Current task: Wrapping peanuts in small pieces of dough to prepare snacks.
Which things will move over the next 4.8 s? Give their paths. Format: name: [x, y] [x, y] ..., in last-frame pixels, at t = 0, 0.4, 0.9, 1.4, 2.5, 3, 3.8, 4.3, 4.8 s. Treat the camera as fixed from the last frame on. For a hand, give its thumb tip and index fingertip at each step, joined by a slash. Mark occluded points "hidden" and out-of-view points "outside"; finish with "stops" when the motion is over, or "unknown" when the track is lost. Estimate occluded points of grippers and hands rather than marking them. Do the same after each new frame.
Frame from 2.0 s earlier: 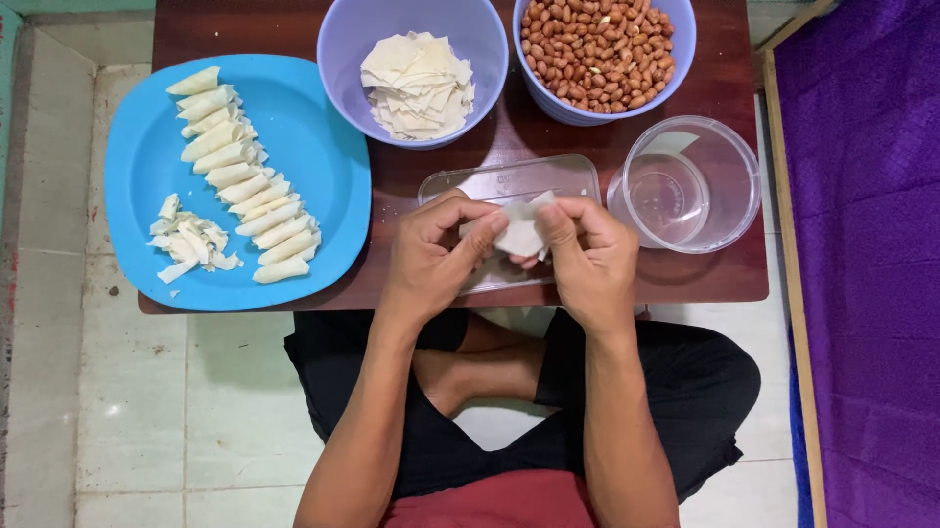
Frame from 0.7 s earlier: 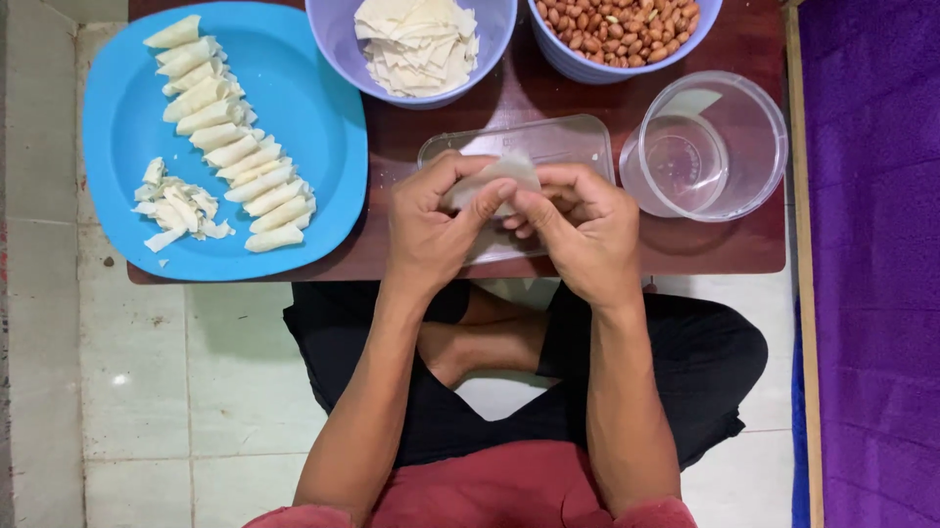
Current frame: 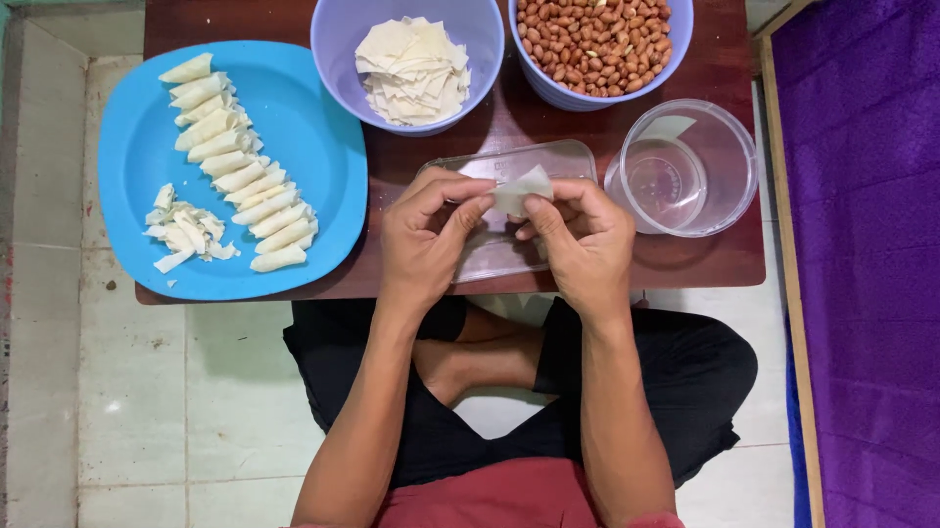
triangular white dough wrapper: [520, 192] [514, 186] [510, 215] [505, 213] [510, 205] stops
left hand: [495, 196]/[492, 179] [449, 182]/[452, 154] [476, 236]/[483, 210] [454, 246]/[468, 211] [534, 19]/outside [532, 19]/outside [535, 23]/outside [546, 22]/outside [579, 13]/outside
right hand: [530, 202]/[532, 191] [541, 195]/[530, 183] [515, 243]/[512, 235] [524, 242]/[508, 229] [589, 19]/outside [584, 41]/[576, 5] [631, 8]/outside [617, 69]/[596, 69] [578, 186]/[601, 201]

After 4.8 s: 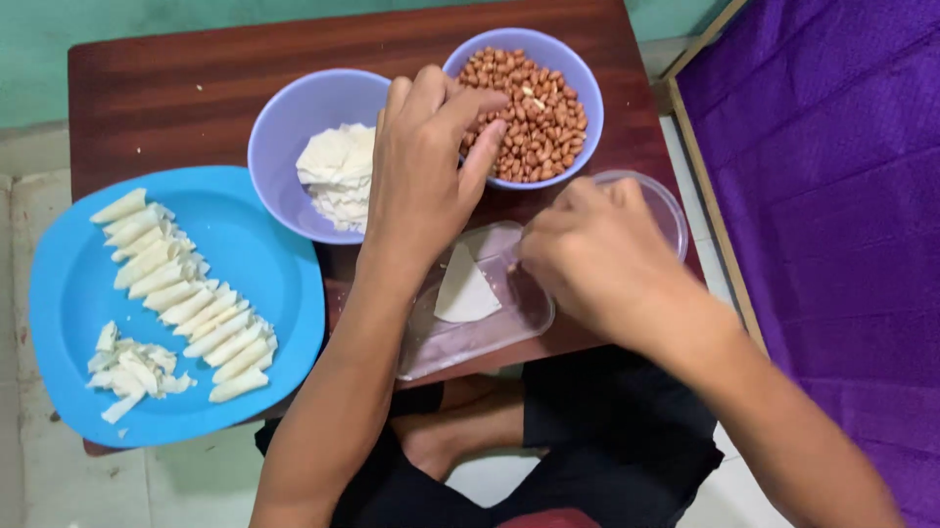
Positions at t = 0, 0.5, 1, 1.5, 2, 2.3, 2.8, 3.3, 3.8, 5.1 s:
left hand: [496, 124]/[502, 100] [494, 123]/[497, 109] [497, 123]/[504, 109] [490, 123]/[503, 106] [475, 108]/[496, 91] [475, 108]/[498, 88] [477, 113]/[496, 93] [497, 116]/[503, 96] [523, 114]/[531, 96] [502, 123]/[505, 66]
right hand: [526, 265]/[550, 276] [528, 229]/[553, 230] [530, 130]/[528, 121] [529, 127]/[518, 109] [517, 125]/[507, 99] [536, 113]/[527, 109] [523, 110]/[508, 106] [538, 93]/[526, 70] [535, 99]/[519, 40] [507, 132]/[492, 114]

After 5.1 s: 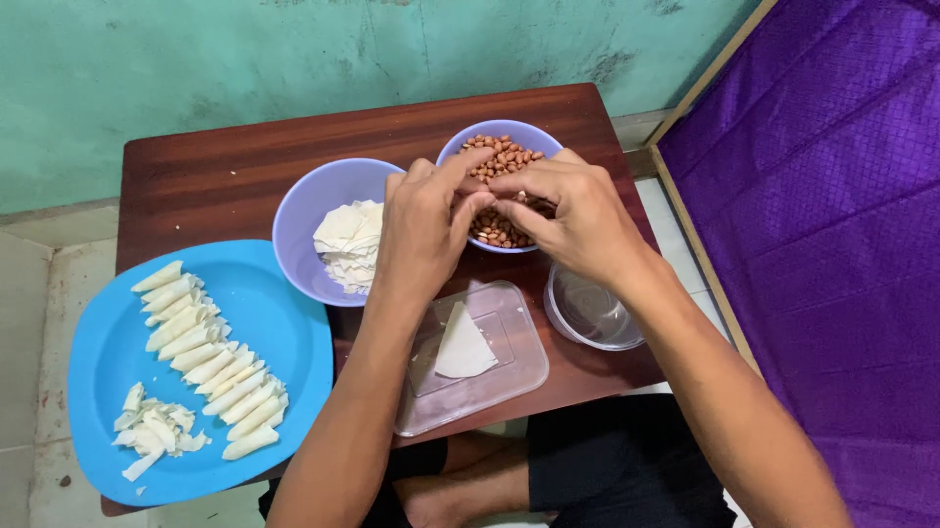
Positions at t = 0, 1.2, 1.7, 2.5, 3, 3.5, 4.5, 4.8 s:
left hand: [492, 198]/[493, 154] [476, 194]/[486, 179] [474, 194]/[484, 180] [475, 196]/[490, 178] [474, 198]/[489, 178] [468, 192]/[484, 165] stops
right hand: [497, 206]/[483, 192] [498, 214]/[487, 197] [519, 192]/[512, 178] [515, 193]/[501, 181] [517, 188]/[515, 187] [509, 192]/[498, 178] [489, 205]/[478, 187] [502, 225]/[487, 182]

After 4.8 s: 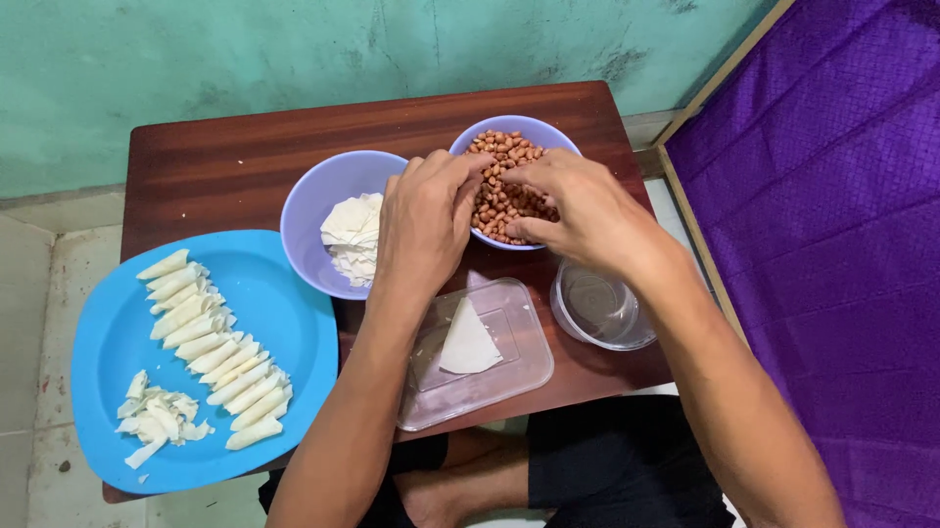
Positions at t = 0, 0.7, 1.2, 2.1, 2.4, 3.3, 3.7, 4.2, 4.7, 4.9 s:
left hand: [475, 186]/[492, 166] [474, 188]/[494, 167] [480, 187]/[498, 168] [458, 171]/[479, 146] [460, 171]/[479, 146] [463, 172]/[479, 152] [465, 171]/[481, 152] stops
right hand: [511, 222]/[497, 178] [519, 191]/[505, 164] [494, 223]/[490, 160] [508, 191]/[500, 152] [509, 192]/[492, 170] [515, 203]/[504, 176] [500, 196]/[491, 182] [512, 216]/[499, 176] [518, 209]/[509, 179] [500, 220]/[495, 208]

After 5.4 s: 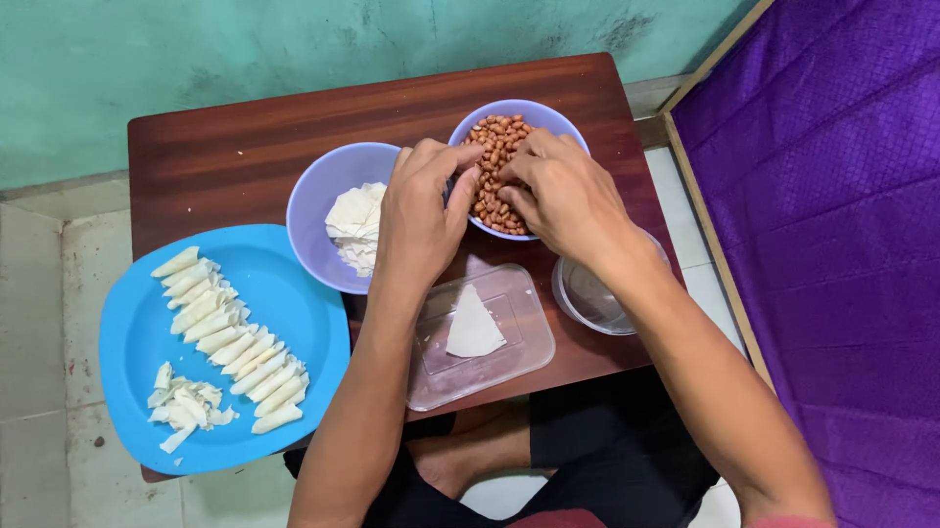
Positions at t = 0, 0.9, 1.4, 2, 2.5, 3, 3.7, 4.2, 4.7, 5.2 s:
left hand: [474, 170]/[482, 152] [459, 366]/[467, 353] [469, 361]/[467, 357] [474, 357]/[471, 356] [473, 355]/[473, 351] [469, 353]/[467, 349] stops
right hand: [508, 193]/[508, 181] [486, 358]/[478, 351] [482, 367]/[479, 355] [486, 356]/[482, 353] [482, 350]/[483, 346] [479, 352]/[477, 348] [477, 347]/[477, 345] [477, 345]/[479, 341] [476, 350]/[476, 344] [480, 341]/[479, 339]

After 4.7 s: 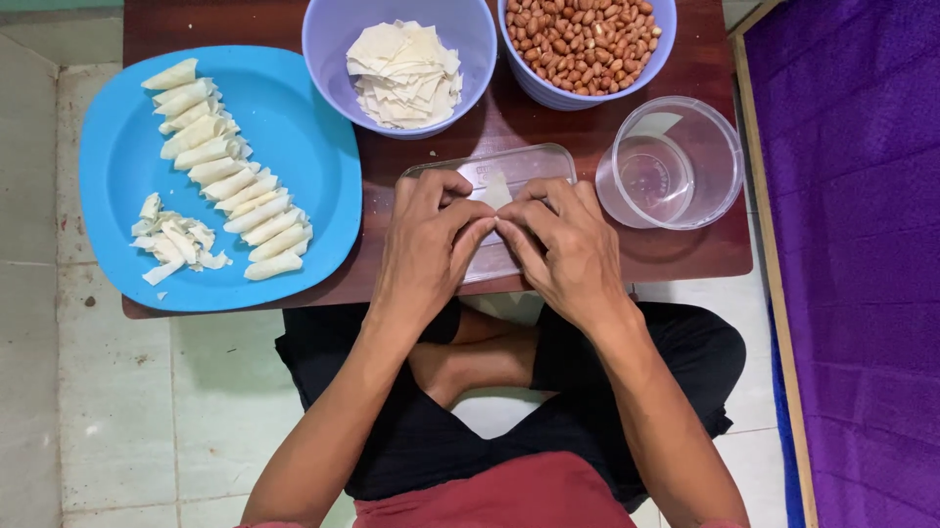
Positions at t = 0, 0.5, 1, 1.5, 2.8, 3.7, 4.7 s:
triangular white dough wrapper: [495, 195] [498, 197] [487, 202] [482, 208] [479, 213] [471, 226] [478, 224]
left hand: [494, 219]/[489, 217] [493, 217]/[489, 214] [491, 224]/[479, 172] [482, 216]/[479, 214] [492, 218]/[471, 214] [497, 236]/[467, 228] [475, 226]/[477, 214]
right hand: [502, 221]/[502, 216] [507, 212]/[506, 212] [506, 207]/[503, 206] [494, 210]/[489, 208] [497, 221]/[479, 216] [492, 237]/[472, 229] [492, 230]/[477, 235]

